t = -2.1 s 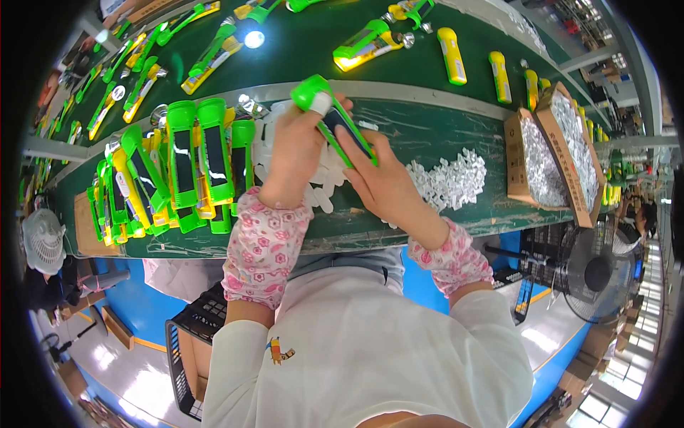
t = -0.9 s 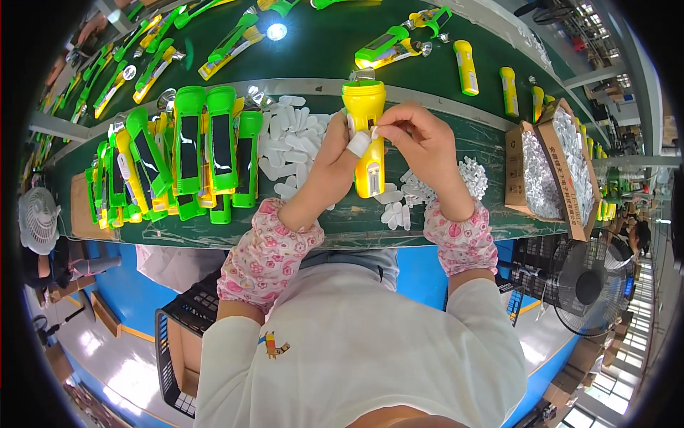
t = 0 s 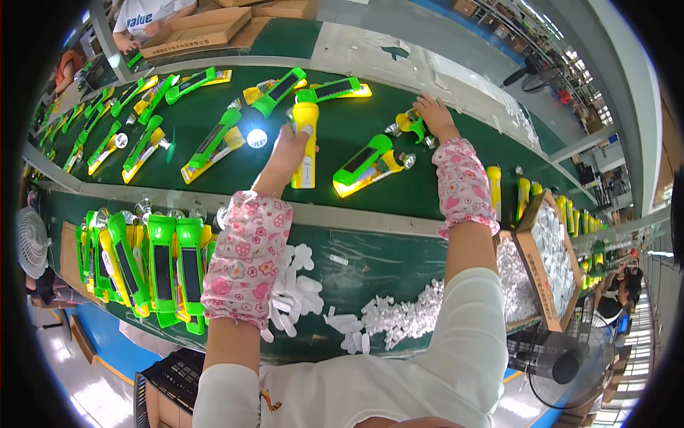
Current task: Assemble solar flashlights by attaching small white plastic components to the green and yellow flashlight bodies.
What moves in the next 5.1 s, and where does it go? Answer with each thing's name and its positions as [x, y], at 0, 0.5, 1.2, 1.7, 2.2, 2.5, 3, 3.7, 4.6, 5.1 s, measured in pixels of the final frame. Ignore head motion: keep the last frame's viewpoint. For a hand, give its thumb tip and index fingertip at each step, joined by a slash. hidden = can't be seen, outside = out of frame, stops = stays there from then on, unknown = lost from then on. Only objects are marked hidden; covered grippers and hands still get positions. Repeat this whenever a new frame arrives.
green and yellow flashlight: [305, 144] [302, 179] stops
green and yellow flashlight: [411, 125] [403, 153] [261, 263] [296, 307] [293, 291] [293, 285] [296, 282] [291, 267] [313, 299] [323, 297]
left hand: [306, 130]/[304, 129] [356, 165]/[357, 170] [248, 220]/[281, 218] [290, 271]/[319, 242] [287, 252]/[306, 235] [289, 247]/[301, 233] [292, 248]/[308, 239] [277, 233]/[302, 230] [320, 287]/[317, 257] [323, 273]/[334, 256]
right hand: [424, 113]/[415, 102] [409, 168]/[418, 144] [319, 276]/[323, 264] [317, 286]/[314, 266] [334, 300]/[337, 263] [334, 292]/[331, 262] [321, 296]/[318, 266] [390, 292]/[390, 284] [322, 277]/[341, 241] [334, 281]/[351, 236]

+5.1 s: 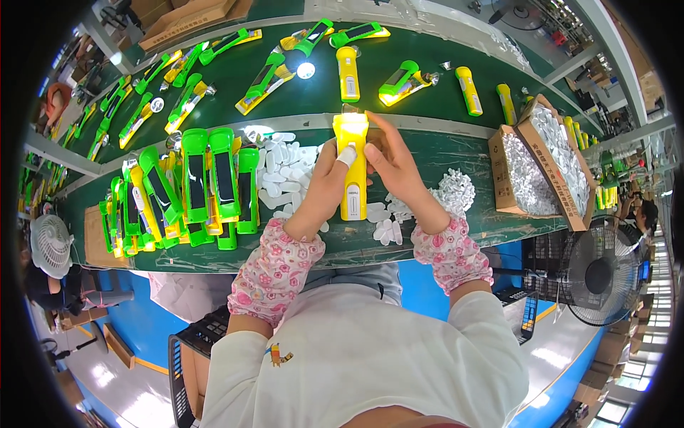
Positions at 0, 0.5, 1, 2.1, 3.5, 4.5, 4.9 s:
green and yellow flashlight: [352, 166] [414, 117] [444, 86] [456, 90] stops
green and yellow flashlight: [403, 83] [403, 83] [405, 75] [317, 134] [315, 149] [332, 150] [332, 147]
white oval plastic cover: hidden hidden hidden [364, 171] [309, 153] hidden hidden
left hand: [349, 150]/[357, 140] [406, 105]/[410, 104] [403, 95]/[386, 76] [303, 117]/[327, 121] [295, 149]/[310, 136] [327, 135]/[332, 132] [332, 137]/[329, 134]
right hand: [359, 156]/[369, 118] [399, 144]/[422, 101] [443, 91]/[450, 84] [372, 171]/[372, 165] [334, 174]/[337, 118] [362, 163]/[352, 141] [359, 170]/[355, 148]

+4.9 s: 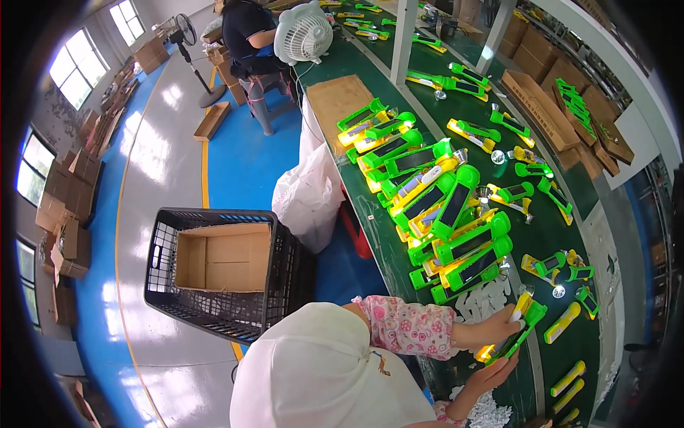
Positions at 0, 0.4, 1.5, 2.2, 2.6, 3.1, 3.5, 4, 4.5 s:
green and yellow flashlight: [513, 330] [521, 331] [517, 334] [497, 324] [511, 355] [511, 369] [509, 367] [528, 370] [577, 376]
small white plastic switch: hidden hidden hidden hidden [497, 376] [502, 367] [495, 362] hidden hidden
left hand: [520, 326]/[518, 319] [518, 324]/[521, 318] [520, 314]/[523, 319] [500, 310]/[501, 318] [499, 340]/[504, 337] [494, 367]/[505, 354] [487, 363]/[502, 347] [528, 361]/[529, 360] [536, 295]/[543, 271]
right hand: [506, 359]/[517, 346] [508, 359]/[517, 344] [488, 362]/[504, 347] [489, 391]/[501, 383] [498, 376]/[504, 378] [500, 371]/[510, 367] [493, 361]/[516, 350] [495, 370]/[521, 359] [570, 349]/[584, 348]

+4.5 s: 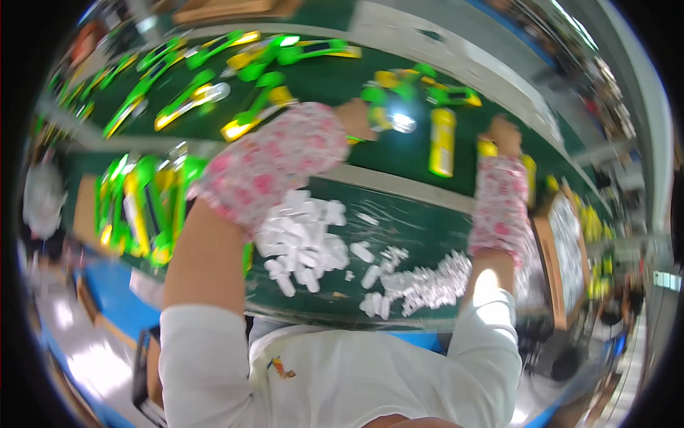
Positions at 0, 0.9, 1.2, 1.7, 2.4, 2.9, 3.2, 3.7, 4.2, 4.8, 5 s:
green and yellow flashlight: [513, 155] [527, 177] [533, 187] stops
green and yellow flashlight: [369, 112] [114, 179] hidden hidden hidden hidden hidden hidden hidden hidden hidden
green and yellow flashlight: [454, 96] [483, 135] [353, 208] [312, 222] [304, 233] [318, 234] [333, 233] [333, 249] [338, 250] [335, 240] [331, 239]
white oval plastic cover: [362, 251] [362, 251] [362, 251] [362, 251] [362, 251] [374, 253] [390, 251] [331, 262] hidden hidden hidden
left hand: [366, 139]/[355, 110] [126, 199]/[110, 186] [206, 297]/[221, 274] [287, 226]/[324, 213] [282, 234]/[313, 221] [298, 228]/[326, 212] [304, 227]/[338, 212] [324, 254]/[340, 223] [324, 224]/[340, 210] [326, 227]/[334, 211] [324, 223]/[333, 210]
right hand: [479, 137]/[493, 123] [490, 162]/[501, 149] [368, 257]/[398, 222] [315, 260]/[347, 241] [331, 297]/[355, 255] [378, 257]/[382, 246] [391, 257]/[391, 248] [343, 268]/[345, 250] [362, 261]/[370, 226] [364, 251]/[366, 229] [359, 247]/[360, 229]

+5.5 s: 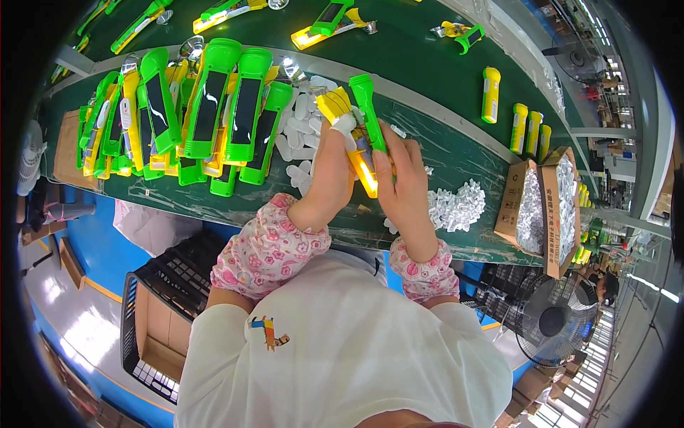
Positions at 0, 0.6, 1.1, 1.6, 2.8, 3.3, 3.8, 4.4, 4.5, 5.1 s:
green and yellow flashlight: [357, 135] [366, 142] [374, 134] [393, 151] [433, 55] [462, 75] stops
green and yellow flashlight: [462, 34] [462, 34] [462, 34] [462, 34] [474, 42] [455, 89] [406, 141] [339, 157] [341, 159] [389, 163]
small white plastic switch: hidden hidden [429, 169] [405, 143] hidden hidden hidden hidden hidden hidden
white oval plastic cover: hidden hidden hidden hidden hidden hidden [406, 196] [395, 193] [390, 187] [394, 157]
left hand: [347, 123]/[358, 111] [339, 121]/[360, 129] [351, 117]/[375, 122] [384, 141]/[394, 125] [432, 53]/[426, 45] [438, 85]/[457, 92] [349, 101]/[387, 111] [325, 135]/[361, 138] [327, 141]/[360, 137] [367, 140]/[395, 128]
right hand: [375, 156]/[382, 126] [368, 188]/[373, 154] [429, 182]/[433, 166] [412, 146]/[412, 136] [491, 54]/[490, 40] [461, 122]/[470, 113] [409, 182]/[435, 158] [403, 200]/[397, 188] [403, 198]/[396, 187] [402, 166]/[406, 142]

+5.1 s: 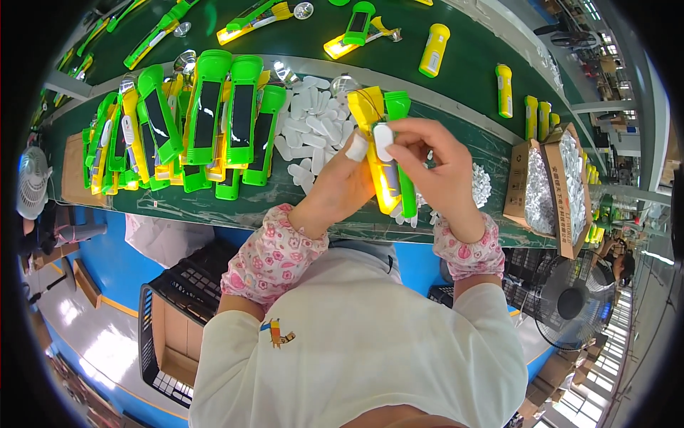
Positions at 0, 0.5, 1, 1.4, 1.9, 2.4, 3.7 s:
green and yellow flashlight: [385, 152] [380, 147] [376, 133] [373, 131] [359, 128] [340, 138] [387, 151]
left hand: [357, 131]/[385, 117] [377, 158]/[372, 116] [357, 109]/[370, 102] [356, 111]/[368, 106] [362, 116]/[369, 108] [328, 115]/[346, 125] [382, 152]/[380, 132]
right hand: [395, 152]/[396, 128] [395, 163]/[390, 138] [400, 168]/[406, 127] [406, 149]/[399, 125] [377, 166]/[384, 125] [388, 178]/[389, 147] [399, 153]/[398, 143]

